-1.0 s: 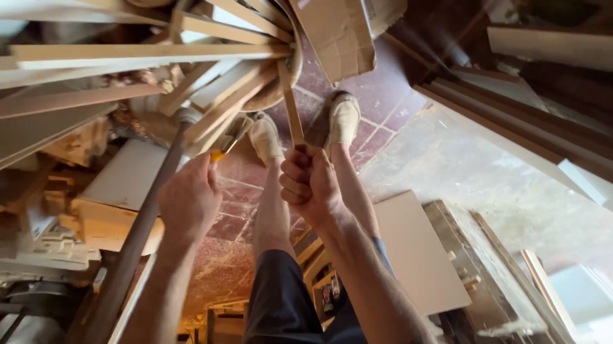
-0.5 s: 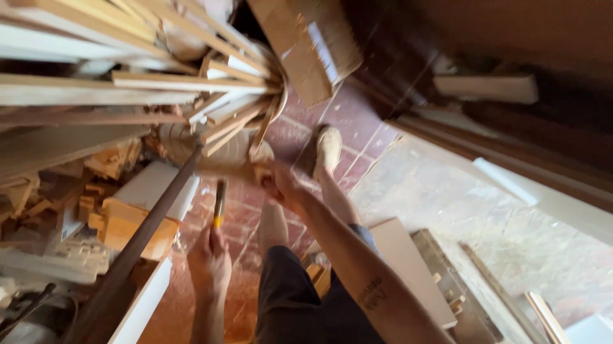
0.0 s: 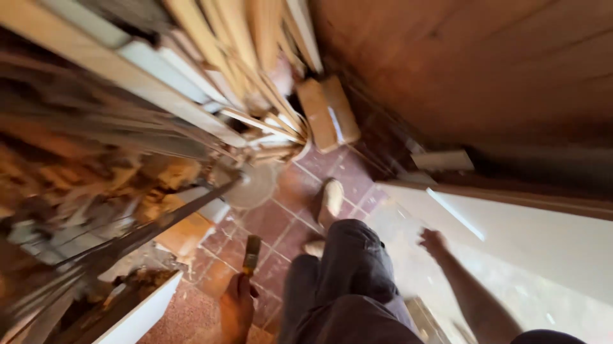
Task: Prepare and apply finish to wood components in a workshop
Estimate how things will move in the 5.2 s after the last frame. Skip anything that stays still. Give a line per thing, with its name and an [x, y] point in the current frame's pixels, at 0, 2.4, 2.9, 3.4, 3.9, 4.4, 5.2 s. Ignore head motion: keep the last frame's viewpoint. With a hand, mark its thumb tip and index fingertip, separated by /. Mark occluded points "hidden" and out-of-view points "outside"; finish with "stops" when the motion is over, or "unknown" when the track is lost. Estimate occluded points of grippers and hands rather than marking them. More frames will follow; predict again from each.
yellow-handled paintbrush: [249, 264] hidden hidden outside outside outside outside
right hand: [422, 231]/[418, 237] outside outside outside outside outside outside

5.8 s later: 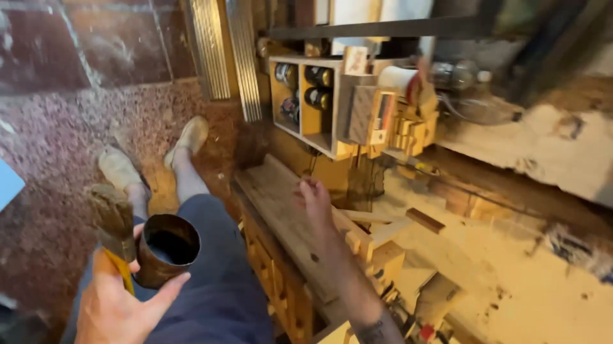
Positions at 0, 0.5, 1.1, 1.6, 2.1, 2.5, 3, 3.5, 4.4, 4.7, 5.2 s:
yellow-handled paintbrush: [117, 244] [176, 117] [213, 70] [220, 67] [225, 74] [229, 79] [230, 83] [228, 78] [213, 55] [151, 26] [109, 41]
small open tin can: [167, 250] [192, 136] [216, 89] [223, 86] [225, 94] [228, 98] [229, 101] [227, 96] [220, 75] [153, 44] [122, 52]
dark glass jar: [317, 97] [317, 97] [317, 97] [317, 97] [317, 97] [318, 100] [318, 99] [319, 103] [264, 118] [241, 112] [200, 93]
gold jar lid: [326, 99] [326, 99] [326, 99] [324, 100] [323, 101] [322, 101] [322, 100] [324, 105] [269, 121] [243, 111] [202, 90]
left hand: [182, 281]/[133, 229] [191, 147]/[169, 130] [209, 96]/[204, 74] [213, 86]/[211, 76] [216, 97]/[213, 82] [220, 101]/[217, 86] [221, 105]/[220, 89] [220, 100]/[219, 86] [207, 82]/[204, 66] [145, 54]/[142, 38] [114, 59]/[104, 33]
right hand: [304, 183]/[303, 180] [316, 102]/[330, 106] [317, 100]/[327, 94] [318, 70]/[325, 77] [315, 89]/[327, 84] [314, 97]/[320, 91] [312, 93]/[321, 94] [311, 96]/[325, 97] [249, 115]/[271, 103] [226, 110]/[242, 92] [189, 89]/[194, 70]

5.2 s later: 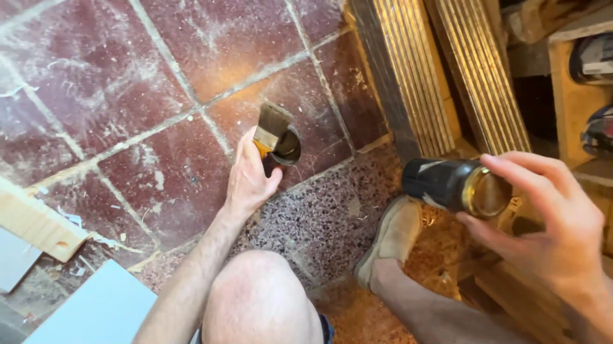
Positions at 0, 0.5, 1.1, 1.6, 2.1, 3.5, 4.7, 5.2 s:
yellow-handled paintbrush: [265, 140] [278, 153] [285, 154] [291, 155] stops
dark glass jar: [448, 185] [362, 180] [336, 234] [412, 291] [414, 281] [194, 215] [369, 313] [451, 243]
gold jar lid: [488, 192] [385, 185] [410, 290] outside hidden [399, 108] [439, 136] [596, 308]
left hand: [277, 166]/[256, 129] [280, 173]/[257, 147] [370, 249]/[341, 195] outside/[445, 289] [489, 312]/[455, 201] unknown
right hand: [469, 209]/[493, 157] [371, 203]/[376, 157] outside/[337, 220] unknown

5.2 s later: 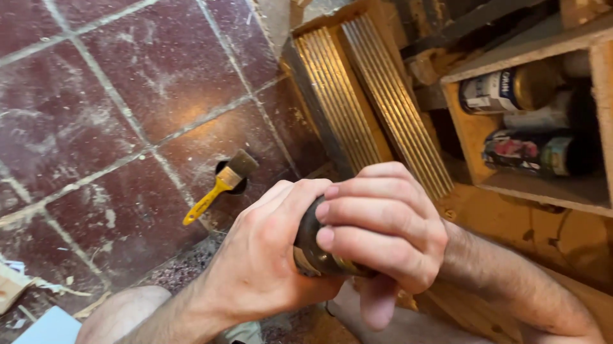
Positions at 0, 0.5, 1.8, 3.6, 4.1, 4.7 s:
dark glass jar: [321, 241] [401, 284] outside hidden hidden hidden
gold jar lid: [352, 262] hidden outside hidden hidden hidden
left hand: [343, 269]/[338, 196] [416, 263]/[425, 253] [530, 259]/[550, 166] unknown
right hand: [382, 330]/[330, 234] [461, 302]/[413, 264] outside unknown

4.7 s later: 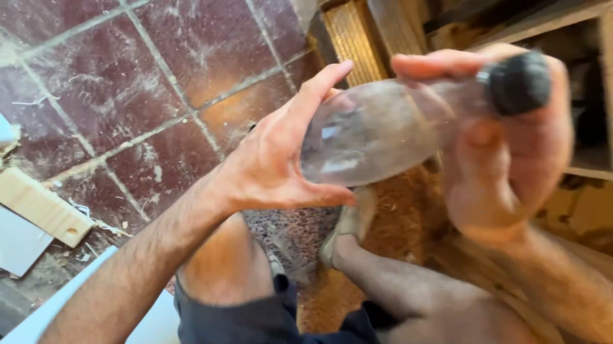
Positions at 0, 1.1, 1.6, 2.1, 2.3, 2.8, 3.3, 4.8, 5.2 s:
yellow-handled paintbrush: hidden [250, 132] [250, 132] [250, 132] [258, 133] [322, 150] [326, 147] [318, 149] [300, 147]
clear plastic bottle: [393, 129] [249, 194] [250, 190] [211, 189] [205, 186] [226, 179] [233, 175] [214, 146] [185, 139]
black bottle cap: [518, 84] [278, 165] [290, 174] [311, 175] [319, 175] [336, 175] [343, 174] [342, 175] [327, 171]
left hand: [351, 203]/[338, 69] [242, 222]/[246, 175] [245, 219]/[245, 172] [218, 219]/[204, 174] [215, 214]/[196, 169] [232, 202]/[218, 167] [242, 194]/[225, 167] [227, 171]/[219, 120] [214, 153]/[171, 118]
right hand: [485, 128]/[478, 69] [282, 180]/[275, 171] [283, 172]/[280, 145] [257, 156]/[261, 166] [242, 154]/[237, 155] [325, 177]/[322, 180] [332, 174]/[341, 179] [330, 176]/[343, 180] [313, 174]/[321, 184]

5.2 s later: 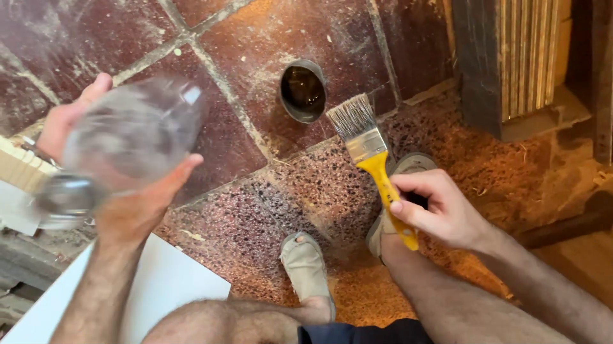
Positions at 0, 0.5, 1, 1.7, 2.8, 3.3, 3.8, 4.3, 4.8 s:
yellow-handled paintbrush: [372, 161] [313, 161] [306, 117] [303, 103] [299, 99] [314, 98] [311, 100] [307, 97] [296, 100]
black bottle cap: [415, 201] [375, 189] [335, 178] hidden hidden hidden hidden hidden hidden
left hand: [200, 157]/[79, 104] [184, 173]/[118, 140] [306, 179]/[292, 126] [311, 124]/[305, 112] [306, 115]/[306, 104] [305, 122]/[307, 106] [314, 120]/[309, 109] [284, 99]/[292, 95] [296, 100]/[300, 100]
right hand: [388, 206]/[399, 219] [319, 210]/[318, 228] [300, 151]/[307, 171] [306, 133]/[314, 69] [305, 136]/[312, 67] [308, 129]/[317, 68] [311, 127]/[318, 69] [297, 132]/[324, 72] [298, 131]/[321, 74]

